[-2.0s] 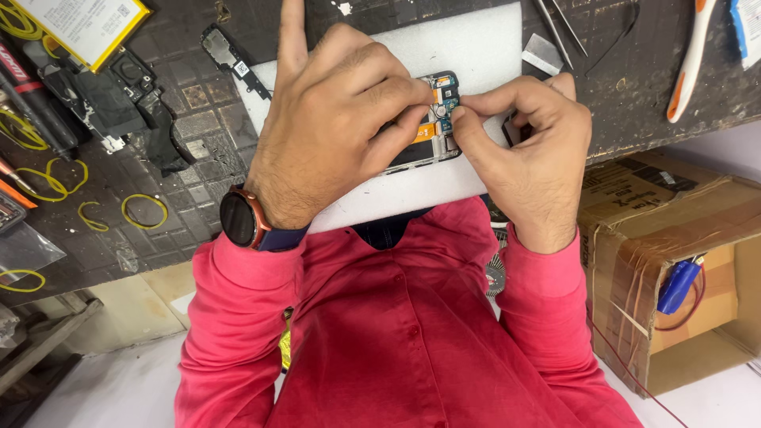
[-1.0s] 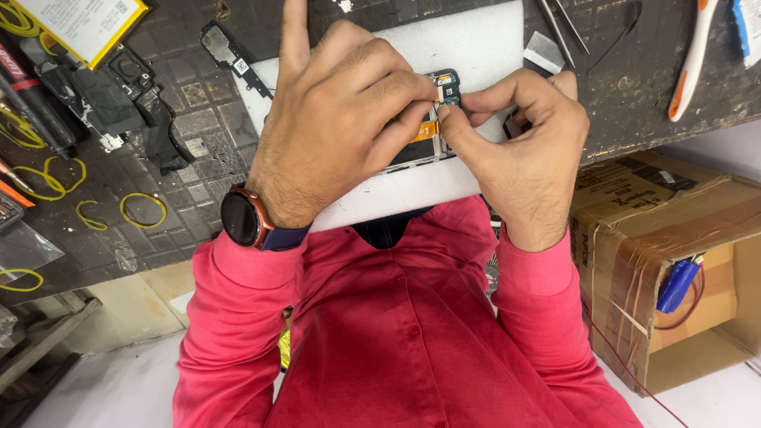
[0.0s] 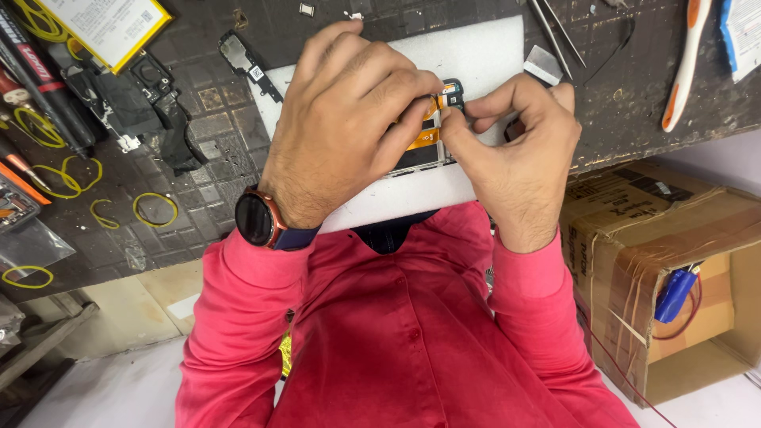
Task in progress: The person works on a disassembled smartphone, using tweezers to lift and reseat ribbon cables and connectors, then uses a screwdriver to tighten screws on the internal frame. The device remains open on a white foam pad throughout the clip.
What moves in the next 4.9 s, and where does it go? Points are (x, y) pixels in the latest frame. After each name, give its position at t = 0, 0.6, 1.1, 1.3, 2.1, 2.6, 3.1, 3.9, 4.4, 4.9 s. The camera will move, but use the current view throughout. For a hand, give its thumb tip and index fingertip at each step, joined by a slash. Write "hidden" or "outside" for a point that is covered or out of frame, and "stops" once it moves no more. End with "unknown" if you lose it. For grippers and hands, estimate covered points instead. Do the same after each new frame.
left hand: (415, 108)/(423, 94) (416, 115)/(426, 99) (423, 113)/(428, 99) (426, 107)/(431, 91) (429, 103)/(430, 92) (429, 101)/(429, 90) (431, 104)/(431, 93) (431, 106)/(430, 92) (429, 107)/(436, 89) (419, 109)/(437, 74)
right hand: (453, 117)/(473, 121) (497, 114)/(487, 105) (471, 133)/(450, 111) (468, 137)/(453, 102) (465, 139)/(460, 100) (470, 132)/(459, 103) (461, 140)/(458, 98) (461, 139)/(464, 102) (461, 144)/(450, 94) (456, 140)/(454, 86)

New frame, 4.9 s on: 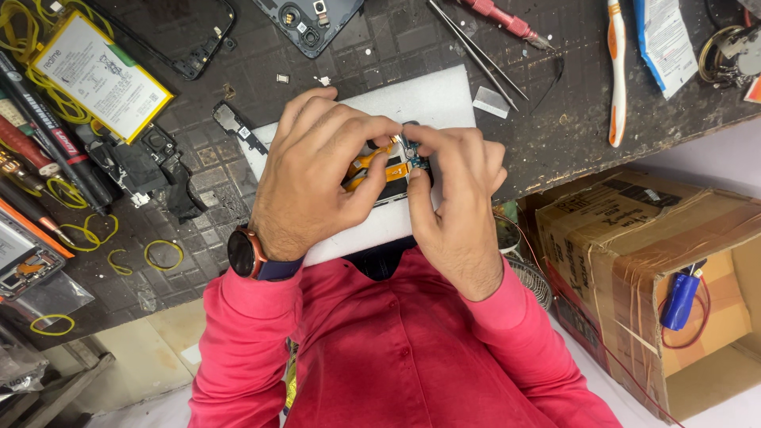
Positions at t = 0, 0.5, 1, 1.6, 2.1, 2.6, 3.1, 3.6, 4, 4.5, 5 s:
loose orange ribbon cable: (364, 162) (365, 162) (367, 165) (367, 165) (367, 165) (370, 171) (385, 177) (388, 175) (360, 145) (327, 109) (292, 72)
thin black antenna wire: hidden hidden (328, 144) (378, 136) (363, 120) (339, 112) (339, 112) (339, 112) (339, 112) (339, 112) (374, 128)
left hand: (381, 156)/(390, 129) (357, 175)/(379, 107) (357, 147)/(348, 117) (367, 140)/(356, 132) (373, 125)/(362, 115) (349, 199)/(338, 165) (346, 210)/(343, 197) (376, 241)/(383, 210) (368, 214)/(360, 206) (336, 147)/(312, 88) (377, 170)/(389, 144)
right hand: (419, 179)/(409, 135) (413, 181)/(418, 132) (414, 197)/(406, 157) (409, 205)/(405, 153) (409, 201)/(405, 148) (404, 200)/(405, 143) (404, 203)/(406, 143) (403, 204)/(405, 142) stops

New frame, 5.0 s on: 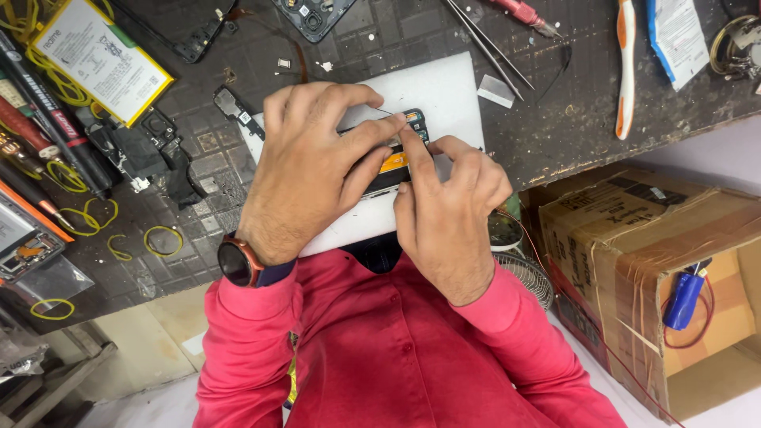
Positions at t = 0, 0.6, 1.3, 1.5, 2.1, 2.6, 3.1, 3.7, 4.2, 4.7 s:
metal tweezers: (484, 39) (477, 36) (533, 73) (509, 93) (491, 124) (491, 119) (492, 119) (485, 110) (483, 109) (479, 105)
left hand: (383, 153)/(395, 126) (386, 150)/(397, 124) (387, 150)/(394, 123) (386, 154)/(393, 124) (386, 154)/(392, 122) (386, 149)/(385, 119) (386, 152)/(386, 110) (383, 152)/(384, 113) (385, 151)/(377, 122) (379, 150)/(384, 126)
right hand: (407, 189)/(408, 130) (491, 63)/(499, 37) (505, 84)/(537, 57) (472, 102)/(504, 86) (447, 125)/(484, 116) (446, 122)/(488, 115) (443, 120)/(488, 115) (440, 109)/(484, 108) (438, 108)/(483, 107) (435, 108)/(479, 105)

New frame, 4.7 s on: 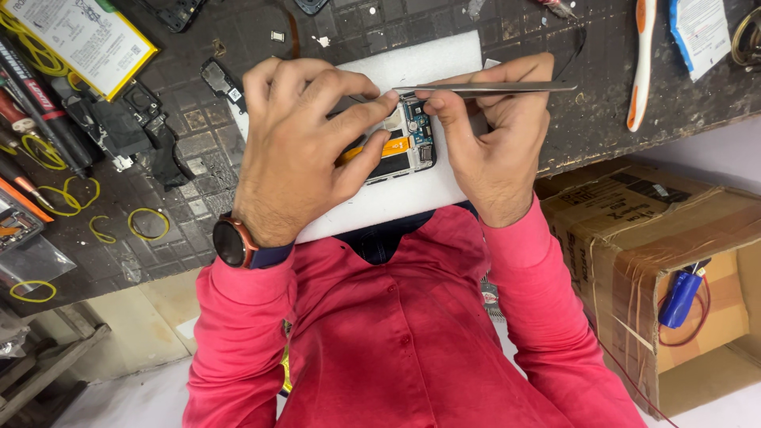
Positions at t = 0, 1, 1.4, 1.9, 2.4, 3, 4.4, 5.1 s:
metal tweezers: (486, 88) (482, 96) (487, 84) (478, 88) (464, 90) (493, 83) (476, 110) (462, 109)
thin black antenna wire: hidden (396, 97) (384, 101) (377, 105) (372, 107) (345, 115) (360, 109) (363, 108)
left hand: (377, 135)/(383, 109) (373, 136)/(376, 109) (367, 123)/(362, 106) (358, 117)/(354, 114) (351, 123)/(353, 114) (340, 125)/(337, 113) (344, 112)/(335, 108) (346, 118)/(341, 112)
right hand: (439, 91)/(485, 89) (435, 92)/(480, 94) (440, 86)/(483, 77) (433, 86)/(473, 86) (415, 90)/(459, 83) (453, 82)/(490, 76) (427, 115)/(454, 100) (408, 115)/(430, 105)

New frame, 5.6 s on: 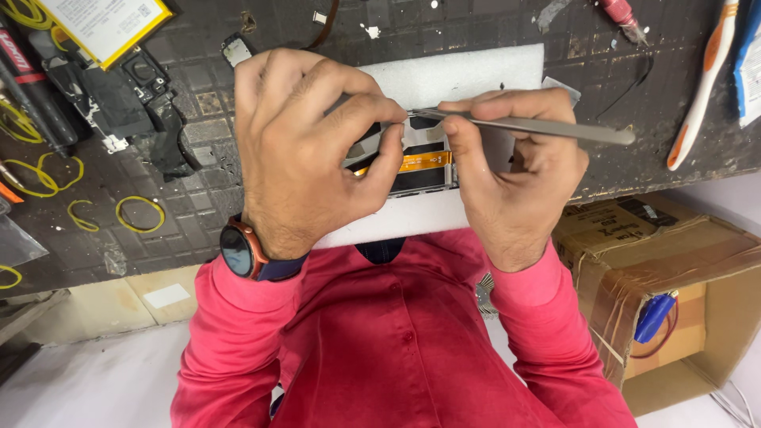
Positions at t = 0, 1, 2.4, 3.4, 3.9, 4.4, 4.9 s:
metal tweezers: (521, 124) (495, 115) (455, 123) (442, 112) (422, 140) (465, 121) (461, 117)
thin black antenna wire: (408, 113) (382, 125) (350, 131) (338, 133) (333, 141) (337, 136) (342, 132)
left hand: (383, 126)/(384, 121) (362, 135)/(362, 129) (320, 159)/(323, 141) (279, 142)/(310, 138) (284, 140)/(311, 140) (282, 142)/(310, 137) (280, 145)/(311, 140)
right hand: (455, 121)/(488, 112) (425, 116)/(462, 107) (379, 124)/(416, 114) (359, 124)/(394, 106) (344, 136)/(374, 125) (387, 119)/(421, 105) (380, 123)/(410, 111)

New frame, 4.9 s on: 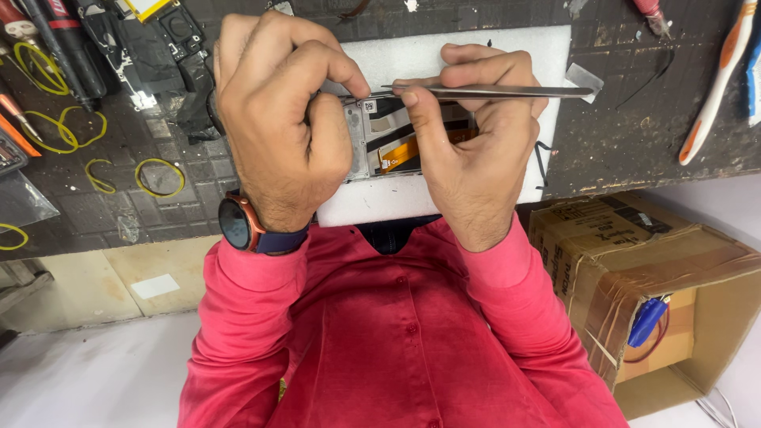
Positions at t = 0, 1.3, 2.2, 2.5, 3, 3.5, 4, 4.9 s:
metal tweezers: (487, 92) (473, 98) (508, 95) (518, 91) (515, 91) (527, 91) (533, 91) (545, 94)
thin black antenna wire: (373, 96) (377, 91) (394, 94) (397, 96) (401, 91) stops
left hand: (315, 101)/(346, 98) (338, 109)/(349, 100) (367, 94)/(351, 101) (375, 95)/(356, 102) stops
right hand: (407, 94)/(439, 83) (400, 96)/(429, 92) (427, 85)/(453, 84) (440, 81)/(470, 76) (436, 89)/(460, 86) (451, 78)/(483, 73) (454, 76)/(483, 77) (465, 76)/(489, 79)

